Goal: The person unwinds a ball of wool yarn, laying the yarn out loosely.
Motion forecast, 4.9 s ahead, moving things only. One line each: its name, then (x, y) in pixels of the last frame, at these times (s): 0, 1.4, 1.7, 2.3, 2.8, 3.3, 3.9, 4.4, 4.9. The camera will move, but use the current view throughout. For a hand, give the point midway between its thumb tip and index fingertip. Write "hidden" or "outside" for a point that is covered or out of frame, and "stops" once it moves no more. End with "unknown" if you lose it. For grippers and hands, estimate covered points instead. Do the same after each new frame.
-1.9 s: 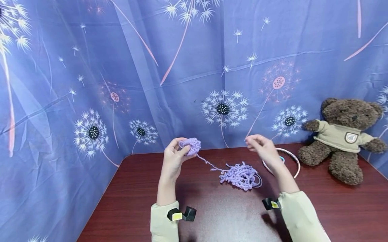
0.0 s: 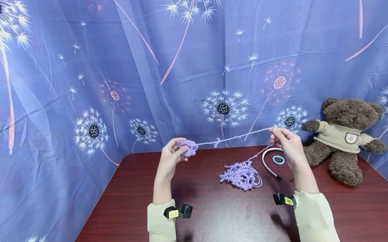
ball of purple wool yarn: (189, 148) (188, 147) (195, 148) (206, 151) (203, 150) (194, 149) (189, 147) (179, 146) (190, 147)
left hand: (189, 144) (189, 144) (196, 145) (207, 148) (204, 148) (195, 146) (189, 144) (180, 144) (191, 144)
right hand: (273, 130) (265, 136) (251, 138) (218, 157) (234, 146) (259, 134) (285, 130) (292, 130) (265, 135)

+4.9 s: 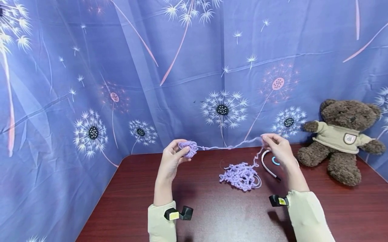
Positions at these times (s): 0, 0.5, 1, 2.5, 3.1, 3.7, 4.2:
ball of purple wool yarn: (189, 149) (201, 151) (203, 152) (193, 149) (193, 150) (196, 151) (198, 154)
left hand: (190, 145) (202, 148) (205, 149) (195, 146) (195, 145) (201, 149) (203, 150)
right hand: (264, 136) (233, 147) (216, 159) (238, 145) (238, 145) (243, 141) (245, 140)

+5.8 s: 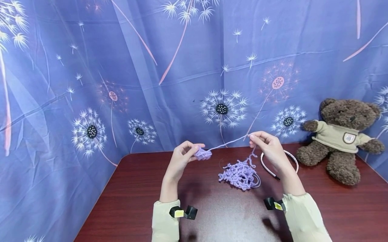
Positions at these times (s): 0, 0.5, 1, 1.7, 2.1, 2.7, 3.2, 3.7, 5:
ball of purple wool yarn: (202, 154) (203, 156) (204, 153) (188, 149) (180, 143) (183, 146) (204, 149) (204, 150) (185, 147)
left hand: (199, 150) (201, 147) (205, 152) (189, 146) (180, 144) (184, 145) (205, 148) (205, 149) (186, 145)
right hand: (252, 137) (251, 137) (256, 135) (273, 131) (277, 131) (263, 135) (225, 150) (223, 155) (276, 131)

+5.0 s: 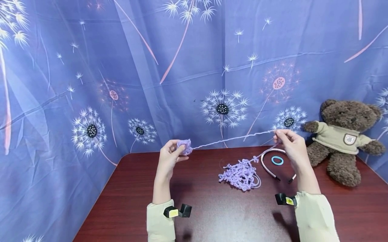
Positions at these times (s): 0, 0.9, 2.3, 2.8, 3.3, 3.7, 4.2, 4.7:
ball of purple wool yarn: (185, 147) (203, 151) (208, 155) (202, 149) (192, 147) (190, 147) (190, 147) (203, 151)
left hand: (186, 145) (204, 148) (211, 153) (205, 151) (194, 146) (192, 145) (191, 145) (205, 149)
right hand: (277, 132) (231, 146) (222, 155) (241, 141) (261, 133) (274, 130) (267, 132) (230, 145)

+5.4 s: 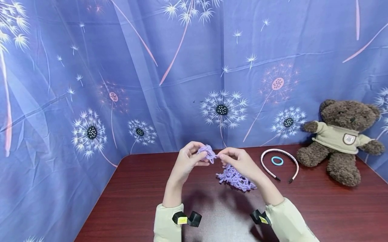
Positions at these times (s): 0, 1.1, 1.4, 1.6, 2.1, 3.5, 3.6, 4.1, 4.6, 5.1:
ball of purple wool yarn: (207, 153) (193, 145) (191, 145) (188, 144) (186, 146) (210, 152) (208, 152) (198, 149) (195, 153) (196, 153)
left hand: (208, 151) (192, 148) (190, 147) (188, 147) (185, 146) (209, 151) (207, 151) (195, 147) stops
right hand: (222, 156) (265, 134) (272, 133) (277, 132) (282, 132) (226, 152) (229, 151) (244, 142) (263, 133) (260, 135)

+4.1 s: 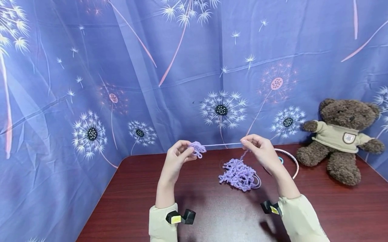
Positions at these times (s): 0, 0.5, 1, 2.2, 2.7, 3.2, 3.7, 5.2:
ball of purple wool yarn: (198, 149) (194, 154) (196, 153) (202, 151) (194, 149) (194, 149) (192, 150) (203, 158)
left hand: (195, 148) (192, 148) (195, 149) (200, 151) (192, 148) (187, 148) (186, 148) (203, 151)
right hand: (244, 142) (262, 133) (260, 135) (229, 151) (251, 138) (271, 132) (280, 131) (216, 158)

